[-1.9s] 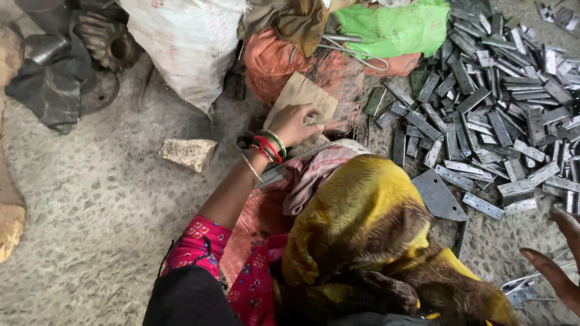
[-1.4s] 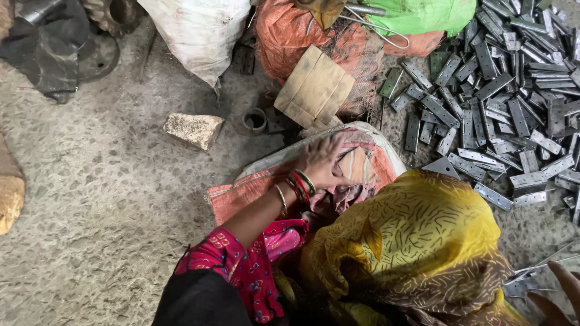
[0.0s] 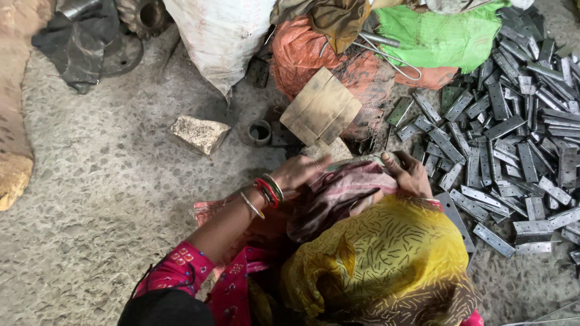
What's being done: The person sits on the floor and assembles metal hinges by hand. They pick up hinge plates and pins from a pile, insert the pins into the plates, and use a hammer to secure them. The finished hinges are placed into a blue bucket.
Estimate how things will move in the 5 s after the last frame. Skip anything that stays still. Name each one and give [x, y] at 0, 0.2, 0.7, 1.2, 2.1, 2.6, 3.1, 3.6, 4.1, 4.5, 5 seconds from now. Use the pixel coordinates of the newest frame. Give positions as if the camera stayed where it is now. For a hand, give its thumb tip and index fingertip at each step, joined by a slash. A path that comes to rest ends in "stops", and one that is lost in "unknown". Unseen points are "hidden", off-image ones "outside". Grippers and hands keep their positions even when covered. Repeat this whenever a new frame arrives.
orange and white sack mat: [272, 222] [274, 206] [273, 206] [392, 215] stops
pink striped cloth: [340, 192] [335, 185] [331, 184] hidden hidden hidden hidden hidden hidden hidden hidden
left hand: [323, 165]/[316, 167] [322, 150]/[303, 141] [322, 166]/[323, 149] [312, 155]/[309, 152] [402, 303]/[402, 291] [405, 270]/[405, 249] [444, 229]/[449, 225] [446, 256]/[469, 231] [441, 283]/[470, 281] [337, 320]/[337, 320] [344, 324]/outside
right hand: [385, 156]/[387, 156] [385, 150]/[385, 154] [381, 152]/[386, 158] [422, 148]/[424, 146] [518, 231]/[543, 226] [518, 246]/[544, 252] [521, 267]/[544, 271] [527, 280]/[549, 279] [538, 325]/outside outside [511, 275]/[528, 284]

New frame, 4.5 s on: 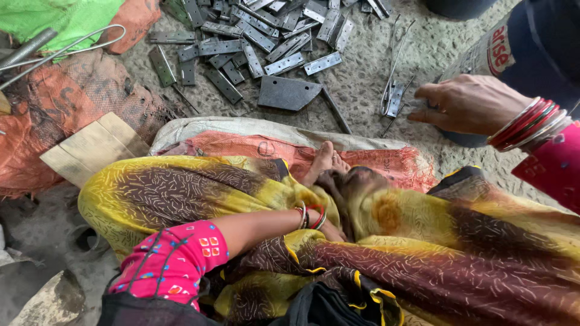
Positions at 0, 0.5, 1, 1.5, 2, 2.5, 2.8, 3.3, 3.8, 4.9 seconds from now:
stack of steel hinges: [343, 34] [343, 34] [343, 34] [341, 35] [323, 33] [253, 98] [252, 99] [251, 99] [249, 105] [251, 110]
steel hinge: [328, 25] [328, 25] [328, 25] [328, 25] [328, 28] [327, 31] [335, 36] [285, 58] hidden hidden
steel hinge: [322, 62] [322, 62] [322, 62] [322, 62] [322, 62] [322, 62] [322, 62] [318, 68] [315, 74] hidden
steel hinge: [284, 63] [284, 63] [284, 63] [284, 63] [284, 63] [284, 63] [284, 63] [284, 63] [284, 63] [274, 72]
left hand: [342, 242]/[343, 233] [348, 244]/[356, 243] [284, 101]/[286, 99] [280, 105]/[283, 106] [262, 87]/[267, 89] [255, 84]/[259, 79] [255, 84]/[260, 81] [250, 84]/[256, 87] [252, 90]/[254, 88] [256, 97]/[261, 96]
right hand: [414, 118]/[420, 97] [368, 87]/[383, 74] [359, 37]/[372, 31] [337, 39]/[347, 47] [326, 50]/[323, 52] [331, 40]/[335, 47] [334, 41]/[348, 48] [295, 53]/[294, 53] [326, 77]/[321, 66] [283, 68]/[275, 53]

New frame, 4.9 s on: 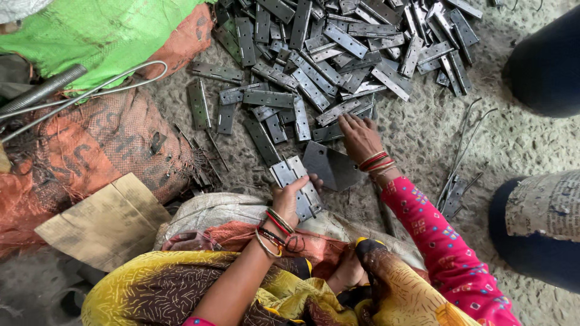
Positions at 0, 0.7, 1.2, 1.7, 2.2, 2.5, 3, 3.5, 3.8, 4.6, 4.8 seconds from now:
metal hammering rod: [385, 213] [385, 213] [385, 213] hidden hidden hidden hidden [379, 192] [406, 175] [487, 159] [385, 162]
stack of steel hinges: [297, 187] [295, 187] [297, 187] [292, 187] [293, 186] [293, 185] [306, 187] [352, 165] [358, 164] stops
steel hinge: [330, 132] [347, 132] hidden hidden hidden hidden hidden hidden hidden hidden hidden
steel hinge: [301, 118] [301, 118] [304, 110] [296, 126] [334, 166] [337, 164] hidden hidden hidden hidden hidden
left hand: [307, 177]/[313, 175] [304, 170]/[310, 172] [305, 176]/[301, 171] [302, 172]/[299, 169] [298, 169]/[300, 170] [298, 169]/[298, 168] [311, 172]/[316, 170] [365, 168]/[352, 150] [369, 169]/[360, 150] stops
right hand: [344, 135]/[340, 116] [348, 140]/[352, 141] [289, 117]/[300, 90] [294, 119]/[292, 108] [351, 180]/[348, 155] [349, 172]/[348, 160] [365, 176]/[369, 171] [383, 209]/[396, 209] [412, 199]/[415, 203] [465, 211]/[461, 190] [409, 195]/[409, 180]

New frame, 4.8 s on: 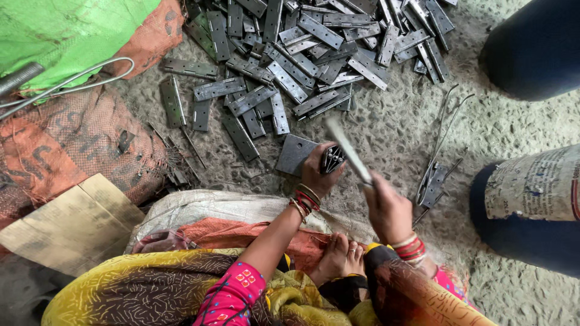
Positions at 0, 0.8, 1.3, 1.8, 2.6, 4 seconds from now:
metal hammering rod: [351, 154] [373, 152] [400, 147] [369, 167] hidden hidden
stack of steel hinges: [333, 158] [332, 157] [335, 157] [334, 158] [411, 195] hidden
left hand: [345, 159]/[334, 143] [344, 160]/[335, 143] [344, 160]/[336, 144] [345, 161]/[334, 145] [370, 167]/[384, 166] [260, 150]/[263, 146]
right hand: [378, 187]/[379, 171] [382, 194]/[385, 178] [393, 188]/[395, 174] [379, 193]/[386, 185] [423, 207]/[407, 192] [332, 121]/[337, 108]

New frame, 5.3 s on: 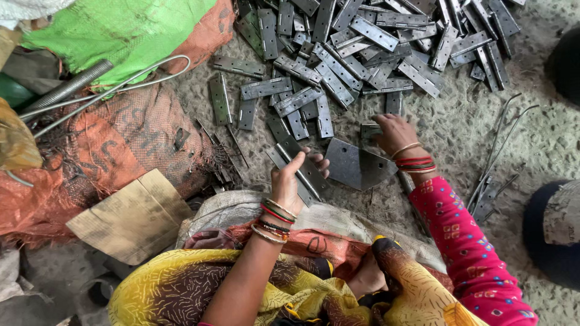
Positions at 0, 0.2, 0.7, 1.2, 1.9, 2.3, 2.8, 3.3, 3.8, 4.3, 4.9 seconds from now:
stack of steel hinges: [295, 174] [295, 174] [302, 173] [302, 169] [302, 177] [312, 170] [306, 175] stops
steel hinge: [372, 134] [370, 135] [416, 122] [328, 174] [338, 182] [324, 167] hidden hidden hidden hidden hidden
steel hinge: hidden hidden hidden hidden hidden hidden [313, 73] [332, 95] [344, 158] [334, 173] hidden
left hand: [302, 153]/[308, 150] [303, 156]/[308, 151] [311, 160]/[311, 156] [322, 163]/[316, 168] [321, 170]/[308, 167] [316, 159]/[321, 157] [307, 163]/[312, 162] [306, 160]/[308, 157] [313, 162]/[310, 164] [319, 163]/[292, 166] [313, 159]/[313, 158]
right hand: [369, 134]/[371, 116] [372, 139]/[374, 125] [396, 149]/[406, 145] [335, 192]/[342, 181] [361, 180]/[350, 184] [359, 152]/[359, 162] [302, 82]/[308, 71] [335, 106]/[335, 105] [345, 178]/[357, 174] [353, 170]/[344, 172] [324, 126]/[336, 125]

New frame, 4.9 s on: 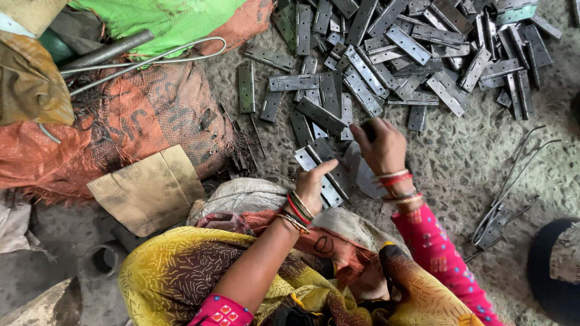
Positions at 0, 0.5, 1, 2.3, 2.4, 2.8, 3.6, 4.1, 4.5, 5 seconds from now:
steel hinge: [322, 116] [315, 116] [388, 113] hidden hidden hidden hidden hidden hidden hidden
steel hinge: [331, 91] [331, 91] [331, 91] [331, 91] [326, 88] [327, 87] [366, 162] [365, 172] [423, 145] [367, 170]
left hand: [335, 161]/[335, 160] [331, 161]/[331, 157] [327, 165]/[329, 164] [325, 161]/[322, 161] [324, 161]/[320, 159] [323, 162]/[318, 157] [322, 163]/[323, 160] stops
right hand: [350, 131]/[361, 131] [327, 133]/[332, 123] [388, 138]/[395, 122] [328, 114]/[340, 106] [322, 111]/[335, 99] [326, 106]/[336, 99] [381, 180]/[386, 161] [366, 188]/[379, 178] [413, 170]/[420, 160] [373, 189]/[384, 171]

